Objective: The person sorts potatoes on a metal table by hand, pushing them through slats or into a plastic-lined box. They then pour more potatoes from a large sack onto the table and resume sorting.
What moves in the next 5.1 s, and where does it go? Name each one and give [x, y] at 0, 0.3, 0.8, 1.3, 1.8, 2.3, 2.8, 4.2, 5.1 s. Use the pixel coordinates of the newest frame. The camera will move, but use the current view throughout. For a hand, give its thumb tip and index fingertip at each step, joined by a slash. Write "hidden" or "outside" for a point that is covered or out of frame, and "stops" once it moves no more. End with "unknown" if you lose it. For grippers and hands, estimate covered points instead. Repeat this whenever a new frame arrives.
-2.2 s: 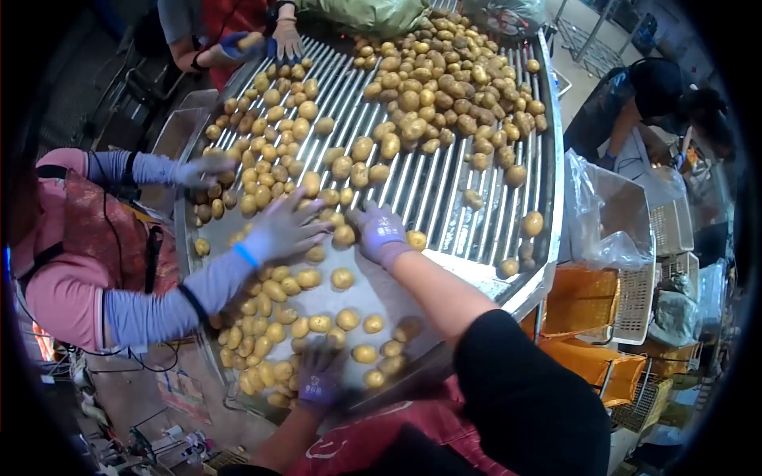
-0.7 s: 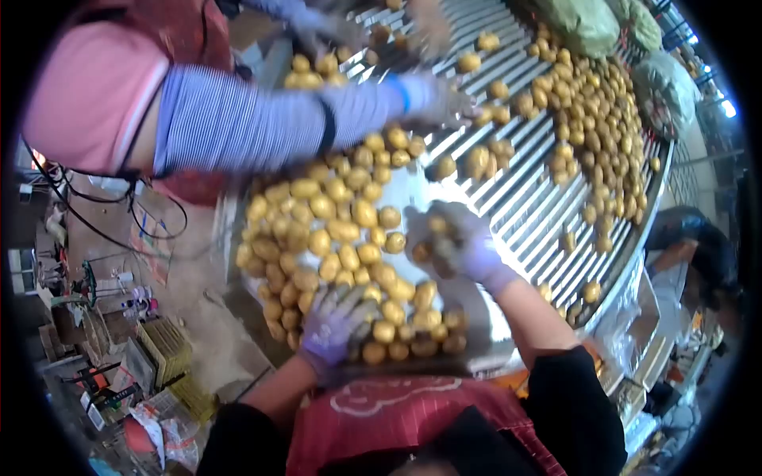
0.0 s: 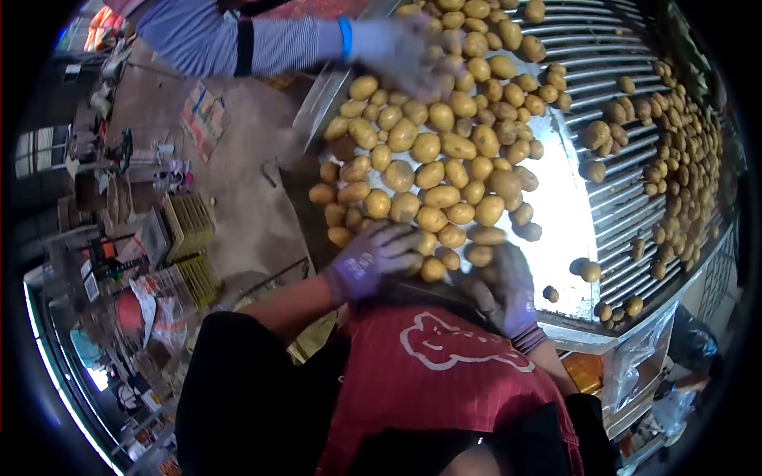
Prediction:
pile of yellow potatoes: [423, 173] [449, 166] [442, 181] [433, 180] [440, 165] [432, 175] [402, 179] [426, 206] [669, 151]
brownish potato: hidden hidden hidden [456, 274] [690, 388] hidden hidden hidden hidden
left hand: [401, 272]/[417, 257] [418, 187]/[410, 152] [375, 256]/[388, 235] [403, 166]/[408, 138] [425, 274]/[439, 260] [416, 179]/[417, 151] [482, 291]/[495, 281] [412, 188]/[416, 151] [380, 108]/[358, 81]
right hand: [484, 287]/[497, 250] [542, 197]/[552, 169] [565, 227]/[576, 193] [449, 292]/[456, 250] [687, 362]/[698, 367] [460, 251]/[475, 215] [439, 195]/[444, 154] [602, 269]/[605, 264] [717, 194]/[714, 186]

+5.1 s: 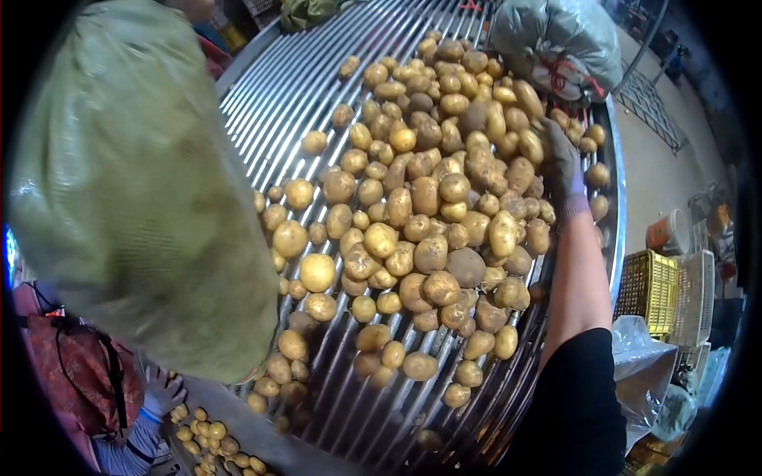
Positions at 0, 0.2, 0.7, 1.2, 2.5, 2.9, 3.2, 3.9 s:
pile of yellow potatoes: [435, 202] [416, 231] [323, 348] [323, 348] [288, 406] [278, 446] [261, 452] [257, 469]
left hand: [204, 441]/[186, 429] [199, 431]/[181, 420] [223, 437]/[202, 430] [242, 469]/[224, 462] [240, 460]/[223, 451] [234, 459]/[220, 448] [232, 464]/[218, 454] outside/[203, 475]
right hand: [545, 134]/[534, 127] [471, 165]/[456, 159] [480, 303]/[487, 263] [502, 119]/[517, 100] [484, 304]/[460, 299] [381, 428]/[374, 406] [262, 460]/[264, 441] outside

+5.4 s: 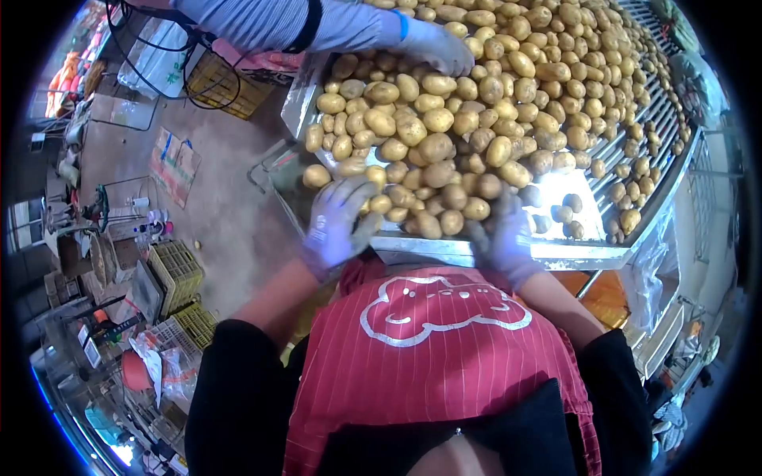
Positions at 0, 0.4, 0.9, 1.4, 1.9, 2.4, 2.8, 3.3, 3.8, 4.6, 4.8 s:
pile of yellow potatoes: [458, 125] [453, 123] [461, 132] [460, 124] [459, 124] [454, 123] [473, 91] stops
large yellow potato: hidden hidden hidden hidden hidden [436, 218] [390, 184] [489, 173] hidden hidden hidden
blemished oval potato: hidden hidden hidden hidden hidden hidden [429, 216] [535, 215] hidden hidden hidden
small brownish potato: hidden hidden hidden hidden hidden hidden hidden hidden hidden [517, 191] [666, 241]
left hand: [378, 220]/[389, 196] [347, 212]/[344, 183] [380, 216]/[387, 201] [382, 207]/[382, 179] [361, 187]/[369, 162] [395, 207]/[393, 179] [380, 164]/[402, 183] [474, 144]/[512, 178] [448, 217]/[465, 206] [413, 151]/[413, 123] [439, 140]/[434, 107]
right hand: [472, 222]/[499, 180] [526, 217]/[535, 190] [486, 233]/[491, 195] [494, 217]/[499, 190] [513, 184]/[529, 149] [501, 216]/[507, 187] [423, 220]/[434, 205] [570, 193]/[532, 186] [587, 212]/[600, 197] [519, 201]/[526, 176] [649, 244]/[671, 237]

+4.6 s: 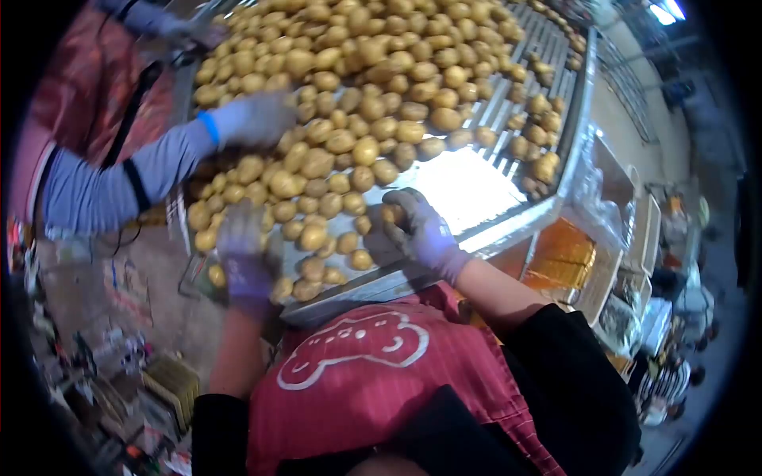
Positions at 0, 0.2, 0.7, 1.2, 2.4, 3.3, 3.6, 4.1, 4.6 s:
pile of yellow potatoes: [345, 119] [345, 118] [321, 151] [324, 146] [321, 155] [331, 183] [325, 180] [332, 157] [320, 160]
small brownish potato: [392, 214] [589, 177] hidden hidden hidden hidden hidden hidden hidden
round yellow potato: hidden hidden hidden hidden hidden hidden hidden [429, 172] [596, 160]
left hand: [273, 230]/[260, 208] [298, 203]/[279, 175] [241, 286]/[224, 263] [279, 239]/[269, 210] [301, 293]/[299, 264] [231, 221]/[221, 201] [258, 275]/[254, 256] [287, 247]/[280, 225] [353, 267]/[351, 235]
right hand: [399, 222]/[394, 196] [570, 190]/[594, 170] [355, 223]/[351, 186] [337, 248]/[332, 223] [389, 166]/[392, 133] [361, 248]/[362, 229] [336, 235]/[326, 216] [431, 180]/[422, 158] [537, 137]/[552, 121]

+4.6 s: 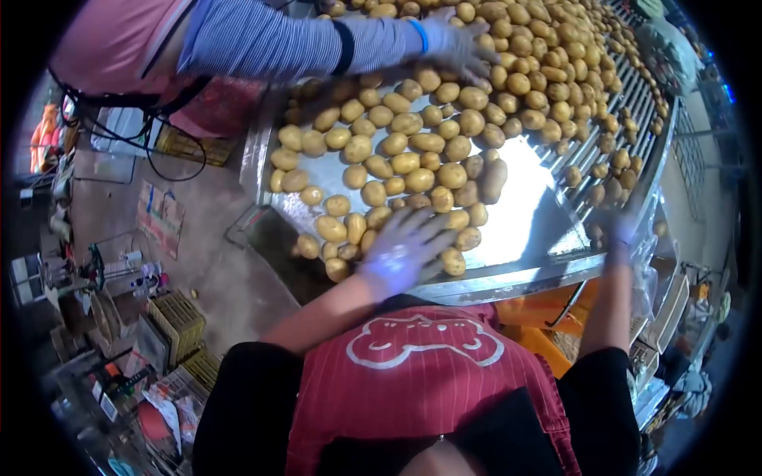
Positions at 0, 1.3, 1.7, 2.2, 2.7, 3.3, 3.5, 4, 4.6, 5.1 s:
pile of yellow potatoes: [405, 149] [385, 123] [413, 110] [414, 120] [407, 145] [400, 109] [382, 160] [360, 187] [373, 171] [372, 157]
yellow potato: hidden hidden hidden hidden hidden hidden hidden hidden [411, 243] [480, 220]
left hand: [434, 263]/[443, 233] [447, 261]/[457, 231] [393, 253]/[396, 234] [337, 123]/[331, 100] [319, 260]/[321, 235] [351, 91]/[331, 75] [367, 146]/[364, 124] [302, 167]/[300, 145] [346, 238]/[345, 202] [356, 193]/[347, 167]
right hand: [617, 191]/[633, 181] [569, 216]/[577, 200] [529, 134]/[534, 122] [520, 238]/[521, 221] [528, 214]/[537, 171] [460, 136]/[477, 104] [405, 177]/[408, 131] [407, 262]/[395, 208] [470, 202]/[468, 174] [480, 225]/[482, 201]

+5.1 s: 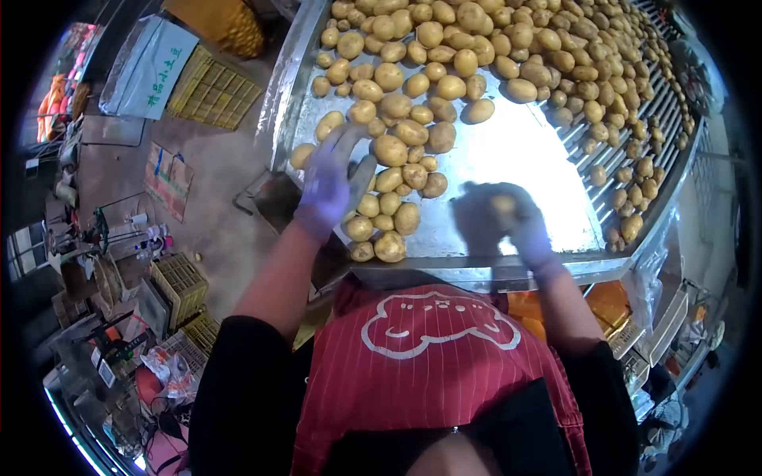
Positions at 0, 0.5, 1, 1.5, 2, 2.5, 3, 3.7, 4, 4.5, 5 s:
pile of yellow potatoes: [399, 131] [410, 104] [427, 80] [438, 54] [442, 64] [451, 17] [455, 23] [440, 0] [466, 23] [424, 137] [428, 160]
yellow potato: hidden hidden [480, 152] [488, 132] [685, 239] hidden hidden hidden hidden hidden hidden
brownish potato: hidden hidden hidden hidden hidden [531, 64] [682, 225] hidden hidden hidden hidden
yellow potato: hidden hidden hidden hidden hidden hidden hidden [449, 135] [696, 224] hidden hidden
yellow potato: hidden hidden hidden hidden hidden hidden hidden hidden hidden [463, 128] [692, 278]
left hand: [378, 167]/[371, 138] [411, 169]/[402, 142] [408, 255]/[419, 234] [348, 151]/[346, 111] [402, 116]/[392, 85] [358, 99]/[351, 70] [406, 69]/[412, 48] [370, 59]/[364, 38] [415, 12]/outside [380, 132]/[378, 102] [428, 252]/[448, 226]
right hand: [502, 213]/[506, 189] [493, 203]/[489, 174] [665, 226]/[671, 210] [487, 141]/[491, 115] [615, 211]/[629, 193] [519, 74]/[526, 54] [671, 218]/[693, 220] [447, 137]/[444, 113] [686, 218]/[702, 221] [445, 170]/[453, 124] [684, 257]/[697, 251]

